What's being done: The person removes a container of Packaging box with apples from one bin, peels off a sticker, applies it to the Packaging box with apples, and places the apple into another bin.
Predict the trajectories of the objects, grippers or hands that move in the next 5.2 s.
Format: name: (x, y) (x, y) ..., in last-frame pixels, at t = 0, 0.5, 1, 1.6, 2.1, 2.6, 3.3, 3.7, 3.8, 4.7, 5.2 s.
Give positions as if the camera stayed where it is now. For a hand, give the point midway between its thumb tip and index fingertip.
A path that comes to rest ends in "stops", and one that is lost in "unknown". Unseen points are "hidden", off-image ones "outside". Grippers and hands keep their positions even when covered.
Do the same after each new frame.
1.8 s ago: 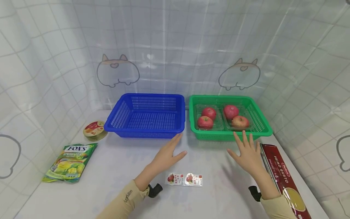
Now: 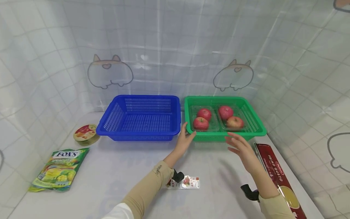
clear plastic box with two apples: (230, 118) (230, 118) (230, 118) (230, 118) (230, 119) (230, 119) (232, 114) (232, 109) (230, 108) (208, 104) (203, 106)
left hand: (187, 127) (186, 127) (187, 127) (187, 128) (186, 128) (186, 128) (187, 128) (186, 128) (186, 127) (189, 115) (187, 113)
right hand: (226, 137) (228, 122) (237, 112) (241, 112) (239, 116) (238, 118) (242, 116) (242, 109) (241, 108) (219, 107) (212, 113)

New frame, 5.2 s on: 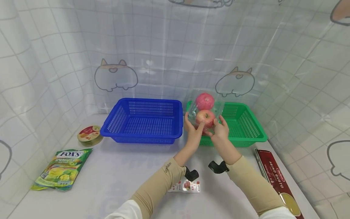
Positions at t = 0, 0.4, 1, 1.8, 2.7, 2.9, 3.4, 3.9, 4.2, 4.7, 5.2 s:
clear plastic box with two apples: (205, 109) (202, 110) (198, 114) (194, 120) (189, 125) (188, 127) (187, 134) (187, 144) (186, 149) (186, 157) (186, 159)
left hand: (190, 116) (186, 117) (179, 116) (170, 116) (164, 116) (163, 117) (161, 125) (159, 134) (159, 139) (160, 148) (162, 152)
right hand: (214, 117) (211, 118) (225, 116) (213, 112) (204, 120) (204, 122) (203, 129) (203, 139) (202, 143) (202, 151) (200, 154)

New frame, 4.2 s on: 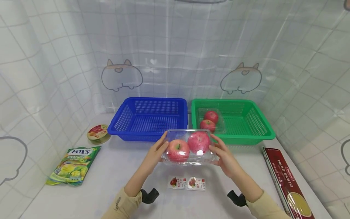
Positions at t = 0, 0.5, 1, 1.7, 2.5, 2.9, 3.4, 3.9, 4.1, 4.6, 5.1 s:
clear plastic box with two apples: (189, 147) (189, 155) (189, 157) (188, 155) stops
left hand: (162, 137) (164, 146) (166, 150) (165, 148) (165, 149) (164, 150) (163, 150) (157, 156) (160, 165) (170, 181) (172, 181)
right hand: (206, 141) (205, 149) (204, 152) (201, 151) (201, 151) (200, 151) (202, 150) (203, 156) (201, 165) (190, 185) (191, 189)

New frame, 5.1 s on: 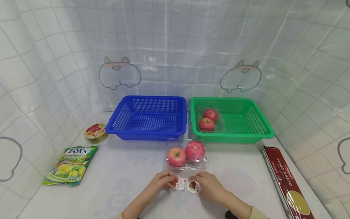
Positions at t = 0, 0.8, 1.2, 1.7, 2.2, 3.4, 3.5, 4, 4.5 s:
white and red fruit sticker: (195, 186) (194, 195) (194, 196) (196, 194) (195, 192) (188, 156) (188, 155) (187, 152) (187, 152)
clear backing strip with fruit sticker: (185, 184) (183, 196) (183, 197) (183, 196) (180, 193) stops
left hand: (171, 181) (176, 191) (176, 196) (175, 195) (173, 193) (171, 164) (172, 160) (178, 154) (180, 154)
right hand: (191, 188) (185, 194) (185, 196) (186, 197) (188, 187) (186, 148) (186, 147) stops

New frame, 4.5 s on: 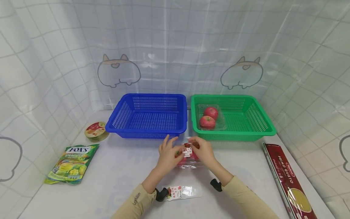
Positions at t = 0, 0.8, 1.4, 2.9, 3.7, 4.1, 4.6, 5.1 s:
clear plastic box with two apples: (186, 153) (186, 153) (186, 153) (186, 155) (192, 169) (193, 170) (190, 161) (179, 144)
white and red fruit sticker: (187, 150) (187, 150) (187, 150) (186, 152) (194, 161) (195, 163) (193, 155) (179, 139)
left hand: (180, 153) (181, 149) (176, 149) (164, 150) (170, 158) (171, 160) (168, 156) (157, 146)
right hand: (185, 144) (185, 150) (190, 151) (200, 147) (198, 143) (196, 143) (199, 134) (194, 137)

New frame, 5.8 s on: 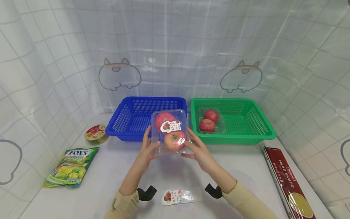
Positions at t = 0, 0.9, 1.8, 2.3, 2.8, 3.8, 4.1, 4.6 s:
clear plastic box with two apples: (171, 132) (165, 115) (164, 114) (165, 118) stops
white and red fruit sticker: (171, 127) (166, 109) (164, 109) (165, 112) (167, 114) stops
left hand: (149, 135) (132, 129) (118, 134) unknown
right hand: (181, 136) (174, 118) (168, 114) (169, 116) (171, 119) (170, 121) (170, 119) (179, 111)

